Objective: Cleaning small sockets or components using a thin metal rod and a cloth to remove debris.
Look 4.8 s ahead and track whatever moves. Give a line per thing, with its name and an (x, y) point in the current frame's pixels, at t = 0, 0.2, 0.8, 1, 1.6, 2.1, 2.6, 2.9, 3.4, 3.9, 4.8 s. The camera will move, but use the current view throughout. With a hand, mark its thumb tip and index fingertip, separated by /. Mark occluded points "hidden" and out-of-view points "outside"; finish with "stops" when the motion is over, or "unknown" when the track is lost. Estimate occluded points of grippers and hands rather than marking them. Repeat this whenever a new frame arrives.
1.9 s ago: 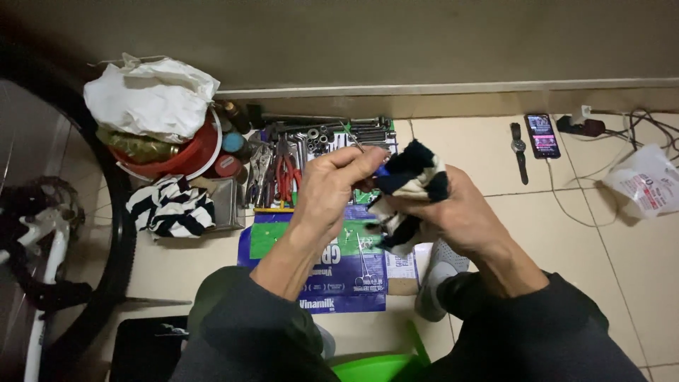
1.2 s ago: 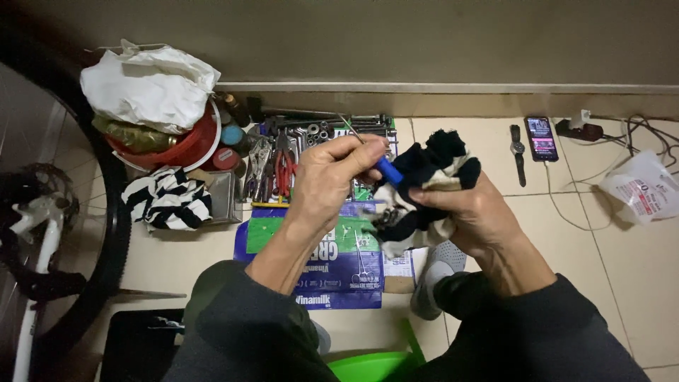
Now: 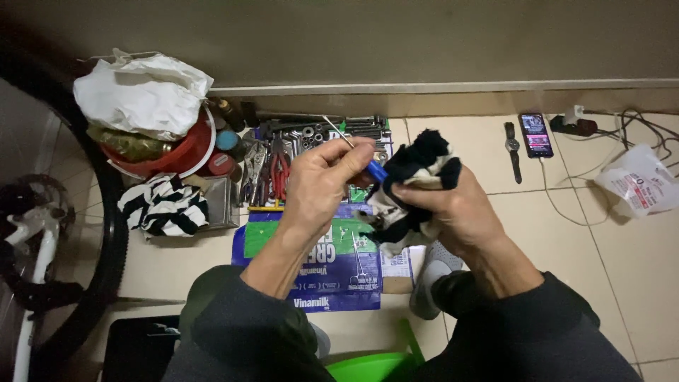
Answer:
black-and-white striped wiping cloth: (412, 189) (416, 194) (420, 181) (419, 180) (407, 190) (407, 194) (412, 186) (423, 182) (382, 191) (396, 191) (399, 204)
left hand: (371, 149)/(373, 146) (372, 148)/(374, 141) (362, 141)/(372, 128) (365, 147)/(370, 137) (371, 150)/(373, 146) (372, 153)/(382, 141) (379, 158)/(384, 149) (362, 144)/(371, 139) (370, 153)/(369, 154) (364, 148)/(368, 149) (356, 147)/(365, 154)
right hand: (394, 196)/(400, 170) (400, 189)/(403, 171) (395, 201)/(403, 176) (389, 198)/(400, 176) (389, 212)/(391, 191) (387, 184)/(389, 170) (388, 194)/(394, 177) (404, 169)/(404, 162) (381, 193)/(377, 166) (372, 208)/(379, 176) (378, 210)/(387, 196)

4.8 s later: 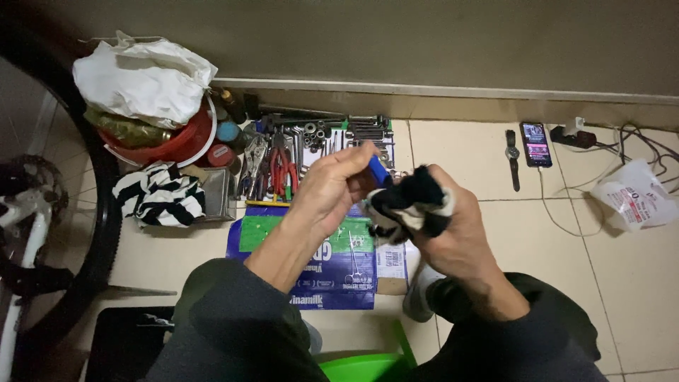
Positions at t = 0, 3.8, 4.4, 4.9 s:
blue-handled screwdriver: (371, 161) (328, 154) stops
left hand: (366, 145)/(374, 153) (343, 221)/(341, 229) (369, 279)/(357, 274) (370, 280)/(362, 281)

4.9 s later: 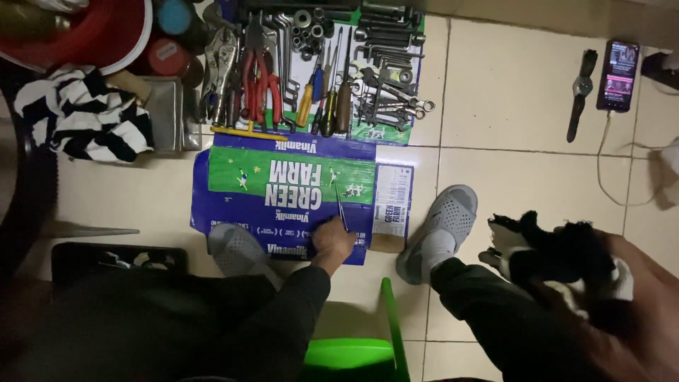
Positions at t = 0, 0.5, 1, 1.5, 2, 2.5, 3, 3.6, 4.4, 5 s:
black-and-white striped wiping cloth: hidden (616, 245) (573, 318) (603, 236) (538, 219) outside (564, 217) (541, 277) (568, 318) (623, 355)
steel ring-handled forceps: (342, 212) (384, 181) (579, 231) (561, 271) (537, 223) (553, 258) (528, 200) (534, 197) (434, 218) (452, 201)
left hand: (350, 236)/(341, 232) (385, 199)/(387, 198) (489, 376)/(470, 374) outside (480, 339)/(466, 331) outside (472, 356)/(431, 344) outside (428, 282)/(426, 264) (383, 264)/(403, 241)

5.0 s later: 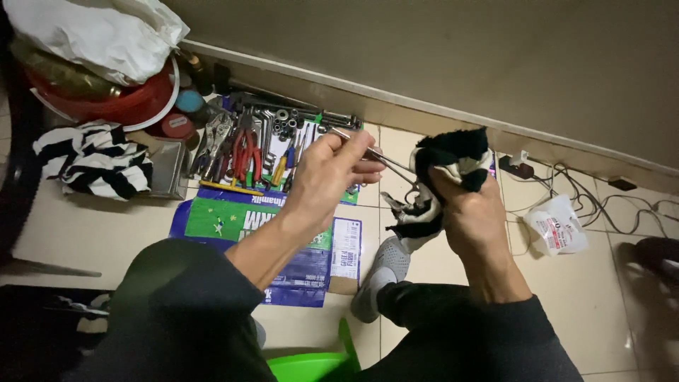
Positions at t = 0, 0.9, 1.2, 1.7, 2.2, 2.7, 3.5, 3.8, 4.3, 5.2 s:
black-and-white striped wiping cloth: (443, 178) (394, 203) (420, 194) (391, 219) (412, 182) (443, 175) (458, 162) (440, 178) (429, 180) (415, 198)
steel ring-handled forceps: (384, 161) (363, 153) (374, 153) (375, 154) (415, 123) (415, 141) (423, 174) (413, 183) (427, 177) (412, 139)
left hand: (366, 132)/(369, 145) (375, 128)/(360, 144) (384, 136)/(375, 147) (388, 144)/(381, 150) (390, 163)/(397, 151) (389, 160)/(395, 150) (398, 182)/(401, 184) (396, 175)/(399, 182) (397, 186)/(403, 187) (390, 179)/(400, 176)
right hand: (424, 175)/(424, 163) (405, 206)/(394, 201) (421, 187)/(412, 179) (395, 221)/(386, 221) (403, 176)/(398, 179) (425, 169)/(423, 159) (443, 142)/(442, 134) (435, 158)/(434, 142) (413, 166)/(424, 153) (405, 184)/(402, 181)

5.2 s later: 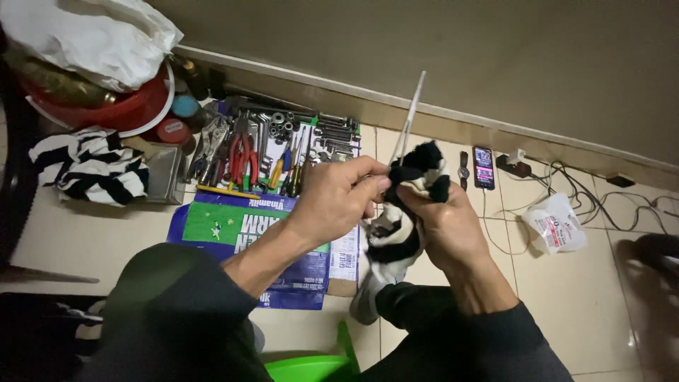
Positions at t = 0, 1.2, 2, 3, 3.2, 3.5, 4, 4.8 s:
black-and-white striped wiping cloth: (408, 202) (424, 201) (420, 176) (423, 193) (372, 218) (421, 197) (421, 201) (425, 183)
steel ring-handled forceps: (403, 143) (398, 163) (398, 150) (374, 150) (344, 145) (345, 122) (372, 162) (381, 164)
left hand: (382, 183)/(392, 180) (366, 176)/(375, 179) (365, 167)/(372, 167) (386, 165)/(363, 159) (349, 142)/(345, 130) (339, 128)/(349, 123) (370, 163)/(370, 178) (380, 167)/(378, 167)
right hand: (397, 188)/(395, 185) (429, 203)/(425, 201) (422, 181)/(424, 181) (424, 192)/(424, 180) (378, 212)/(372, 199) (401, 194)/(416, 170) (421, 192)/(414, 180) (425, 197)/(423, 170)

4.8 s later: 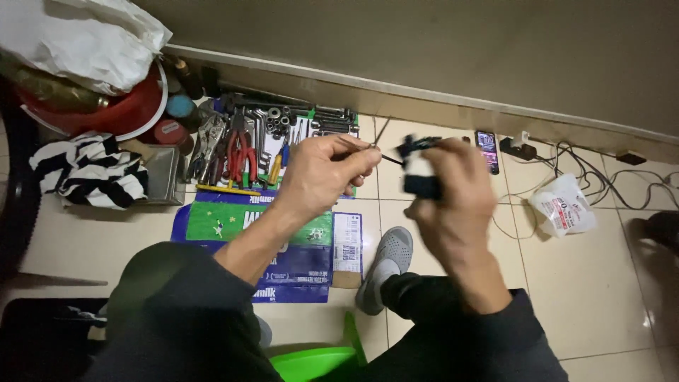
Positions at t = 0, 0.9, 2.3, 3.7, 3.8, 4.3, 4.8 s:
black-and-white striped wiping cloth: (422, 170) (398, 186) (429, 173) (418, 191) (418, 191) (449, 181) (434, 184)
steel ring-handled forceps: (376, 152) (375, 155) (379, 172) (380, 179) (380, 183) (368, 170) (365, 166)
left hand: (375, 155)/(374, 155) (381, 161)/(381, 163) (376, 180)/(381, 177) (378, 185)/(380, 183) (377, 189)/(376, 191) (376, 175)/(373, 179) (369, 172)/(374, 158)
right hand: (424, 184)/(419, 156) (399, 181)/(397, 176) (421, 147)/(433, 137) (409, 178)/(408, 164) (408, 182)/(407, 167) (445, 166)/(444, 159) (424, 167)/(427, 155)

